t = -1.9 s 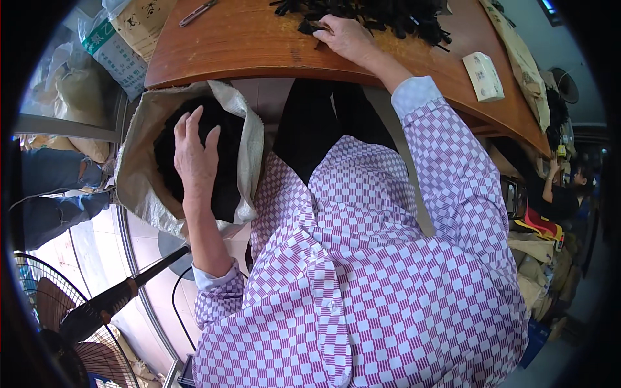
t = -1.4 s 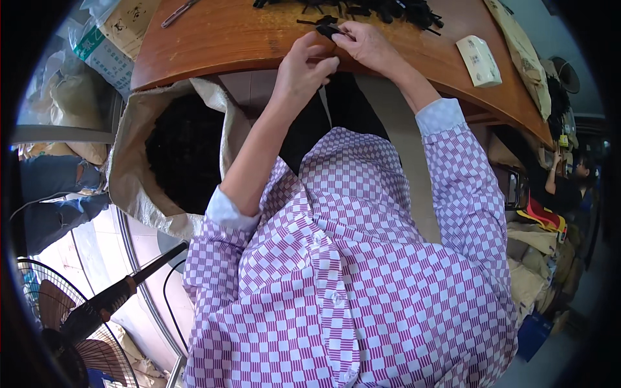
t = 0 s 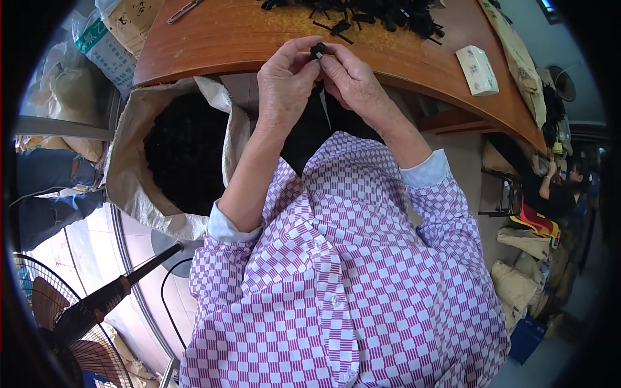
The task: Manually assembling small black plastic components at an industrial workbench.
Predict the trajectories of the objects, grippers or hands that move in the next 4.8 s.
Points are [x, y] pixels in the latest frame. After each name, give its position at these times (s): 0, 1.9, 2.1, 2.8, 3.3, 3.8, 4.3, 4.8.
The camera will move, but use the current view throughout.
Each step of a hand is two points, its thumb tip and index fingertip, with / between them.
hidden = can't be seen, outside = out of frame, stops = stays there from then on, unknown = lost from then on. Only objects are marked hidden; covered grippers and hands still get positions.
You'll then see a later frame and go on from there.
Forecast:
small metal blade tool: [319, 56] [331, 81] [314, 74] [346, 73] [339, 106] [320, 97] [321, 86] [358, 75]
small black plastic component: [317, 50] [323, 77] [306, 72] hidden hidden hidden hidden hidden
small black plastic component: [340, 27] [340, 27] [340, 27] [329, 52] [322, 69] [322, 77] [327, 73] [339, 70]
left hand: [320, 62]/[319, 42] [330, 90]/[328, 68] [310, 86]/[307, 66] [256, 117]/[239, 81] [324, 87]/[313, 73] [318, 108]/[312, 82] [315, 96]/[312, 76] [318, 74]/[323, 58]
right hand: [325, 56]/[312, 52] [336, 83]/[329, 90] [317, 80]/[313, 83] [335, 78]/[336, 71] [335, 112]/[333, 102] [327, 98]/[320, 100] [327, 89]/[319, 89] [344, 81]/[334, 71]

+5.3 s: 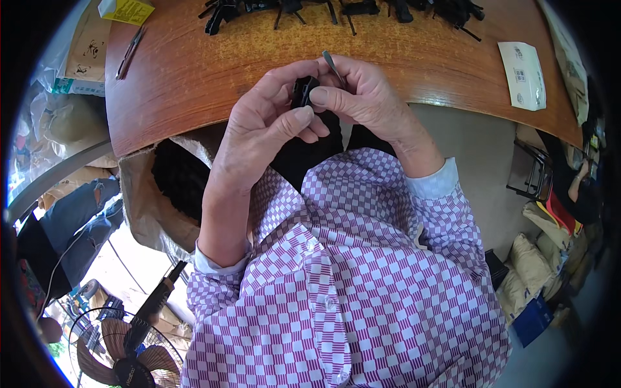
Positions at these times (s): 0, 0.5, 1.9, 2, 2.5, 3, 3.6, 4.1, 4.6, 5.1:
small metal blade tool: [332, 66] [292, 82] [361, 58] [357, 66] [324, 68] [304, 61] [367, 46] [359, 53] [316, 63] [300, 64]
small black plastic component: [304, 93] [281, 81] hidden hidden hidden hidden hidden hidden hidden hidden
small black plastic component: [361, 8] [361, 8] [329, 43] [328, 51] [302, 64] [292, 64] [304, 59] [336, 83] [305, 65] [294, 65]
left hand: [309, 106]/[314, 66] [288, 94]/[285, 56] [308, 46]/[320, 31] [309, 48]/[320, 32] [318, 77]/[307, 50] [300, 75]/[291, 50] [289, 54]/[301, 30] [328, 75]/[344, 53] [302, 78]/[303, 45] [296, 75]/[292, 42]
right hand: [310, 94]/[305, 80] [300, 78]/[282, 75] [350, 69]/[351, 65] [345, 77]/[345, 71] [329, 73]/[326, 73] [305, 72]/[304, 72] [344, 56]/[332, 45] [344, 71]/[327, 68] [324, 66]/[306, 62] [303, 64]/[287, 62]

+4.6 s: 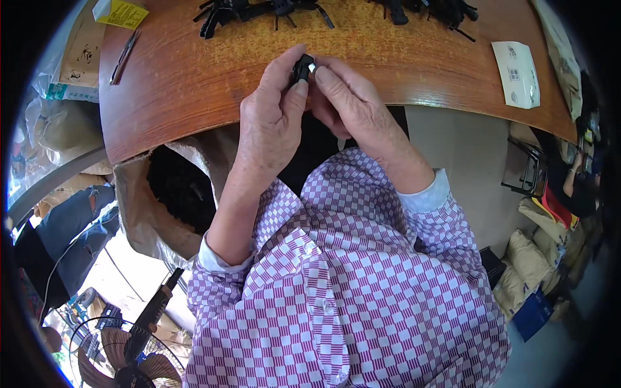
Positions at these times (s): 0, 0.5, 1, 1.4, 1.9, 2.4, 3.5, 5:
small metal blade tool: [312, 68] [296, 69] [345, 20] [359, 57] [338, 59] [314, 62] [365, 52] hidden
small black plastic component: [302, 70] [293, 70] [282, 92] [292, 85] [303, 78] hidden [308, 115] hidden
small black plastic component: hidden outside [309, 0] [329, 45] [329, 59] [307, 60] [349, 80] [188, 127]
left hand: [299, 83]/[300, 50] [292, 80]/[289, 47] [266, 65]/[279, 65] [317, 65]/[316, 12] [333, 78]/[332, 42] [319, 73]/[313, 49] [335, 68]/[349, 41] [198, 131]/[188, 107]
right hand: [322, 71]/[302, 66] [300, 69]/[284, 67] [331, 29]/[351, 31] [349, 63]/[353, 85] [357, 64]/[343, 75] [318, 69]/[319, 74] [357, 66]/[335, 59] [256, 64]/[268, 46]

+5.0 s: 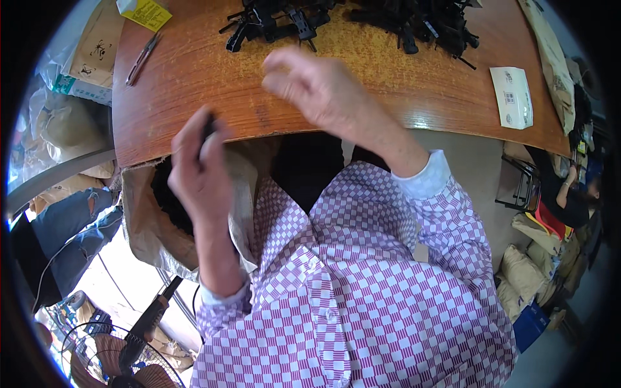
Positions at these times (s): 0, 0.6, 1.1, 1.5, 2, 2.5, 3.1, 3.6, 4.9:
small metal blade tool: hidden [343, 21] [356, 122] [344, 105] [326, 83] [332, 70] [385, 71] [341, 86] [351, 44]
small black plastic component: hidden [327, 11] [348, 106] [344, 92] [323, 81] [316, 62] [355, 92] [328, 80] hidden
small black plastic component: hidden [292, 35] [292, 35] [292, 35] [292, 35] [292, 35] [292, 35] [292, 35] [307, 38]
left hand: [213, 138]/[206, 113] [233, 86]/[229, 64] [362, 91]/[357, 90] [345, 100]/[345, 84] [321, 95]/[321, 66] [315, 76]/[310, 48] [353, 95]/[355, 68] [338, 95]/[336, 66] [309, 70]/[279, 32]
right hand: [278, 78]/[287, 62] [339, 29]/[355, 18] [361, 111]/[363, 94] [360, 104]/[352, 77] [332, 86]/[318, 74] [335, 78]/[325, 68] [370, 82]/[358, 87] [349, 90]/[339, 96] [331, 57]/[322, 45]

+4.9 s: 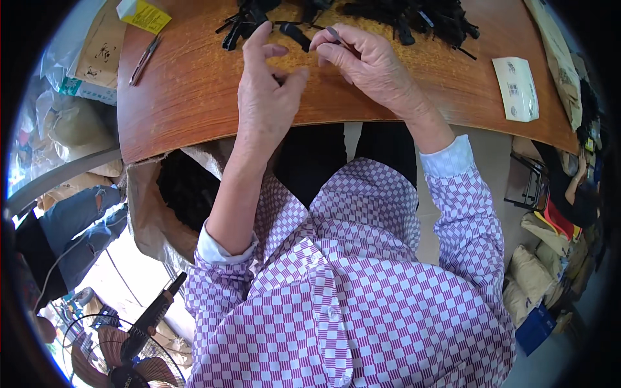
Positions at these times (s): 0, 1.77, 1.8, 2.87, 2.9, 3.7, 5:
small metal blade tool: [341, 40] [328, 45] [332, 47] [349, 60] [345, 61] [263, 90] hidden
small black plastic component: [296, 36] [279, 45] [282, 45] [330, 77] [324, 77] [257, 93] hidden
left hand: [302, 68]/[271, 33] [300, 53]/[294, 34] [294, 51]/[292, 32] [329, 93]/[332, 63] [324, 90]/[325, 60] [249, 102]/[248, 74] [317, 79]/[317, 55]
right hand: [321, 54]/[313, 43] [327, 55]/[319, 57] [331, 54]/[321, 56] [337, 77]/[324, 72] [341, 72]/[321, 71] [265, 92]/[259, 81] [345, 106]/[339, 92]

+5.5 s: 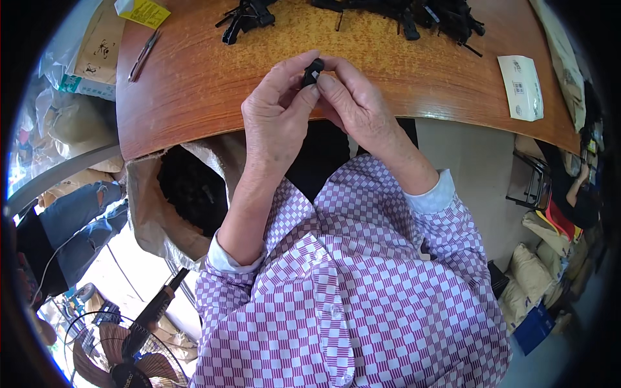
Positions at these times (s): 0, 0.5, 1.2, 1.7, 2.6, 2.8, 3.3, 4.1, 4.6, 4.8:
small metal blade tool: [315, 75] [306, 63] [357, 54] [316, 69] [270, 18] [259, 8] [319, 40] [324, 68] [311, 57] [339, 50]
small black plastic component: [312, 72] [299, 58] [330, 77] [303, 74] [243, 80] [239, 113] hidden hidden hidden [288, 101]
small black plastic component: [231, 31] [231, 31] [231, 31] [231, 31] [231, 31] [232, 30] [274, 58] [313, 66] [294, 58] [288, 56]
left hand: [317, 88]/[314, 57] [296, 73]/[293, 45] [330, 82]/[329, 55] [315, 84]/[307, 62] [243, 74]/[241, 75] [224, 77]/[235, 85] [293, 76]/[262, 30] [324, 78]/[318, 54] [304, 66]/[301, 43] [296, 60]/[297, 33]
right hand: [321, 77]/[308, 64] [310, 66]/[299, 54] [338, 67]/[330, 67] [319, 76]/[314, 83] [261, 52]/[261, 44] [255, 11]/outside [302, 58]/[296, 40] [332, 74]/[328, 79] [319, 63]/[314, 66] [335, 57]/[323, 57]

